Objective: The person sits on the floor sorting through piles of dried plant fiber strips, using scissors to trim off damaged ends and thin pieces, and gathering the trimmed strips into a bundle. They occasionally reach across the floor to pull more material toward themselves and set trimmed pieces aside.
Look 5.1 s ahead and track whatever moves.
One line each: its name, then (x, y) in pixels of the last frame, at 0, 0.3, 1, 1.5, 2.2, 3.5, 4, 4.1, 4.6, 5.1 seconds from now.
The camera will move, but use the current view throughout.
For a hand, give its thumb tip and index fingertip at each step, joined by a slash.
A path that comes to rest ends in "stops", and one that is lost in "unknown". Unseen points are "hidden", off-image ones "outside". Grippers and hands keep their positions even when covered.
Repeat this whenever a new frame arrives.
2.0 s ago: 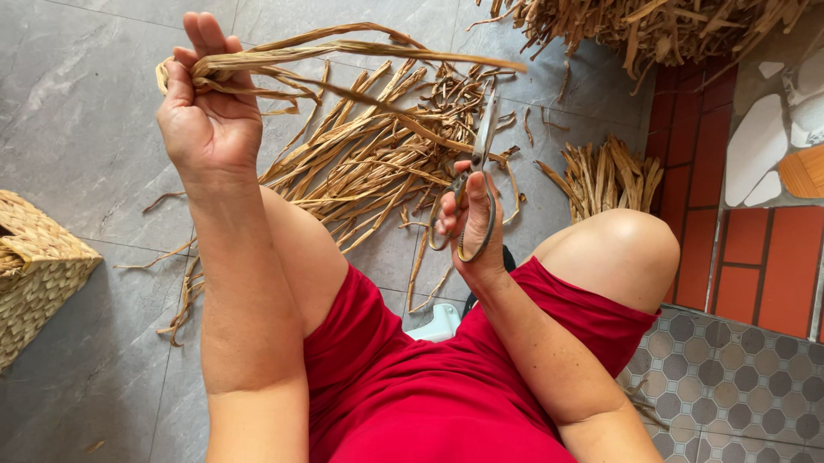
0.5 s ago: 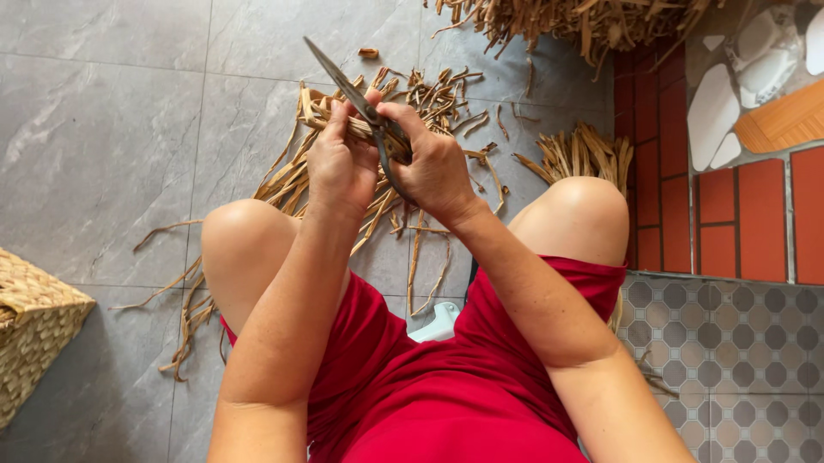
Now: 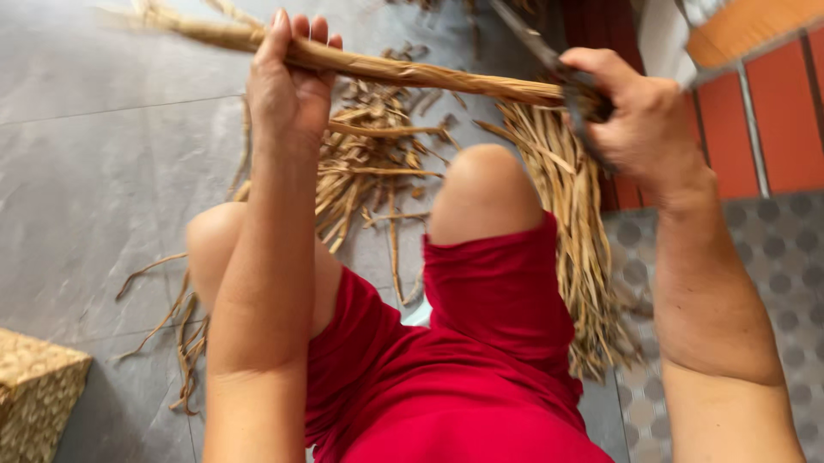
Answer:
metal scissors: (566, 80) (643, 252) (653, 147) (410, 163) (448, 222) outside outside outside outside outside
small bunch of dried fiber strips: (386, 69) (588, 160) hidden hidden hidden hidden hidden hidden hidden hidden
left hand: (285, 20)/(295, 26) (556, 68)/(547, 66) (349, 167)/(357, 155) (359, 255)/(365, 246) (375, 239)/(379, 234) (273, 44)/(308, 79) (764, 361)/(726, 360) outside outside outside
right hand: (568, 109)/(571, 65) (623, 269)/(644, 236) (614, 170)/(653, 134) (413, 193)/(411, 155) (432, 240)/(440, 212) outside outside outside outside outside

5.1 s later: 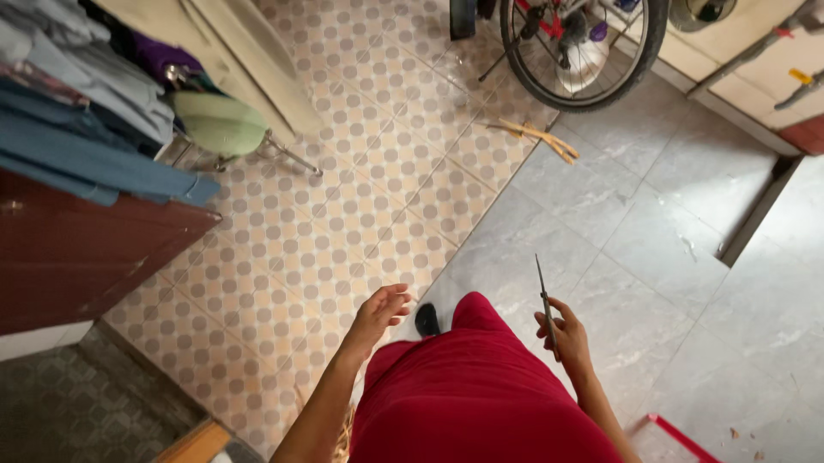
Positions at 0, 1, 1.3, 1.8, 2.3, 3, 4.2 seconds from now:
metal scissors: (546, 302) (461, 1) outside outside outside outside (325, 17)
tied bundle of dried fiber strips: hidden hidden outside outside outside outside (364, 1)
left hand: (399, 296)/(405, 289) (366, 56)/(368, 61) outside outside (226, 7)/(183, 14) outside (397, 25)/(392, 31)
right hand: (537, 314)/(546, 300) (460, 8)/(461, 3) outside outside outside outside (330, 37)/(343, 44)

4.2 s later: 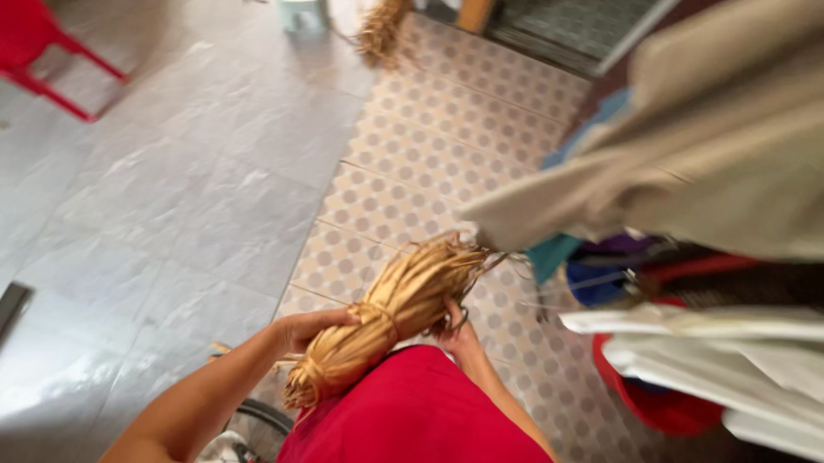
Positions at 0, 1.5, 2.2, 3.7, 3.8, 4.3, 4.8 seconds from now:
metal scissors: (458, 309) (407, 48) outside outside outside outside outside
tied bundle of dried fiber strips: (393, 306) outside outside outside outside outside outside
left hand: (355, 311)/(371, 324) outside outside outside outside outside outside
right hand: (441, 283)/(427, 287) (393, 44)/(398, 48) outside outside outside outside outside

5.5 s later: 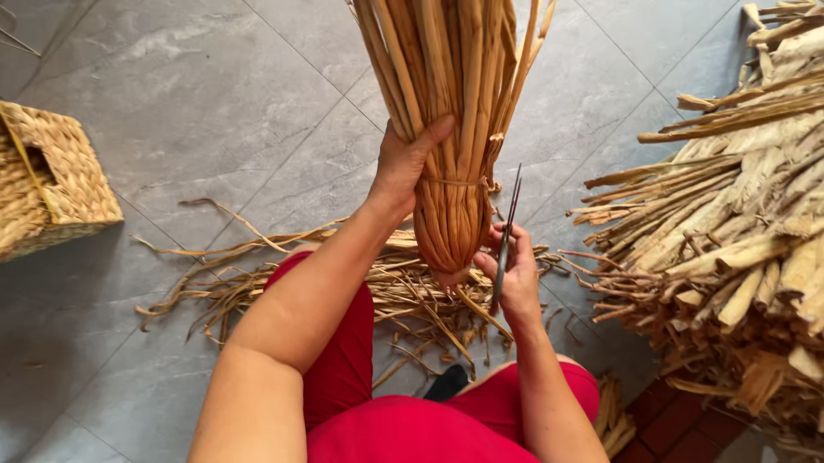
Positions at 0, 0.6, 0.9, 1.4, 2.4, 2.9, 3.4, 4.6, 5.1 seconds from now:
metal scissors: (506, 238) (539, 247) (562, 259) (541, 243) (463, 253) (457, 256) (467, 217) (496, 282) (502, 275)
tied bundle of dried fiber strips: (451, 129) (480, 150) (500, 163) (434, 158) (189, 143) (154, 198) (227, 210) (438, 232) (438, 241)
left hand: (447, 125)/(436, 101) (456, 124)/(469, 123) (459, 157)/(470, 124) (376, 121)/(439, 120) (201, 197)/(265, 159) (175, 243)/(230, 160) (232, 245)/(313, 210) (418, 223)/(380, 159) (402, 195)/(400, 173)
right hand: (476, 258)/(498, 227) (501, 276)/(522, 237) (516, 284)/(538, 241) (516, 262)/(523, 226) (445, 263)/(471, 237) (439, 267)/(461, 239) (444, 239)/(464, 198) (476, 251)/(454, 232) (483, 240)/(462, 216)

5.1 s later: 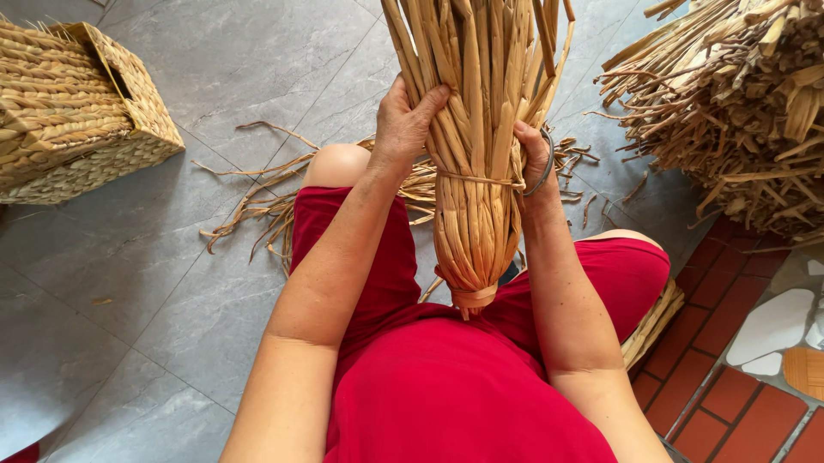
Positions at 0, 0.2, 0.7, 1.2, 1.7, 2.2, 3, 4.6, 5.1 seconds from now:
metal scissors: (542, 157) (547, 157) (560, 90) (575, 20) (578, 31) (583, 57) (647, 53) (561, 34) (619, 77)
tied bundle of dried fiber strips: (479, 135) (483, 132) (539, 104) (516, 101) (436, 27) (476, 53) outside outside outside
left hand: (444, 87)/(438, 76) (445, 84)/(435, 77) (490, 145)/(502, 96) (548, 157)/(552, 70) (486, 60)/(440, 0) (541, 66)/outside outside outside unknown
right hand: (522, 121)/(497, 111) (525, 120)/(500, 109) (579, 93)/(553, 81) (603, 60)/(572, 49) (543, 75)/(562, 33) (539, 70)/(568, 29) (623, 58)/(637, 45) (534, 47)/(543, 34) (594, 94)/(607, 81)

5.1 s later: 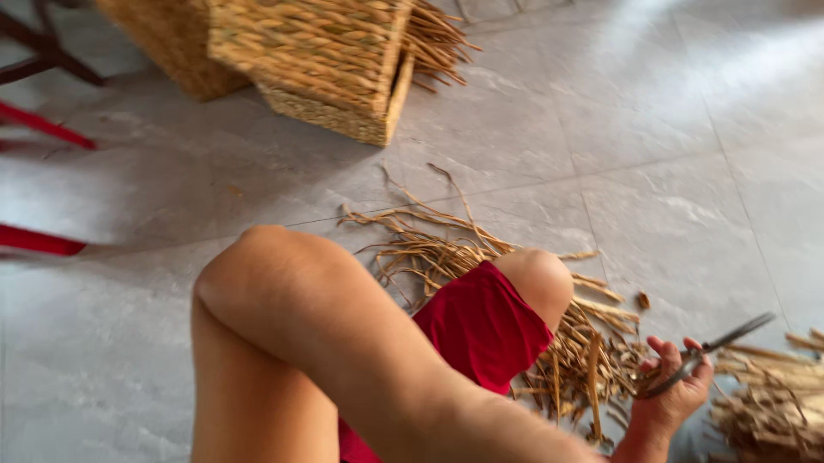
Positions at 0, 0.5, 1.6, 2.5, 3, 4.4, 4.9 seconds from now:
metal scissors: (702, 351) (670, 247) (662, 267) (678, 310) (641, 320) outside outside
long dried fiber strip: (592, 370) (592, 370) (592, 370) (592, 370) (592, 370) (682, 378) (739, 421)
right hand: (674, 346)/(689, 345) (643, 238)/(659, 236) (635, 266)/(652, 261) (651, 304)/(668, 302) (616, 316)/(635, 311) outside outside

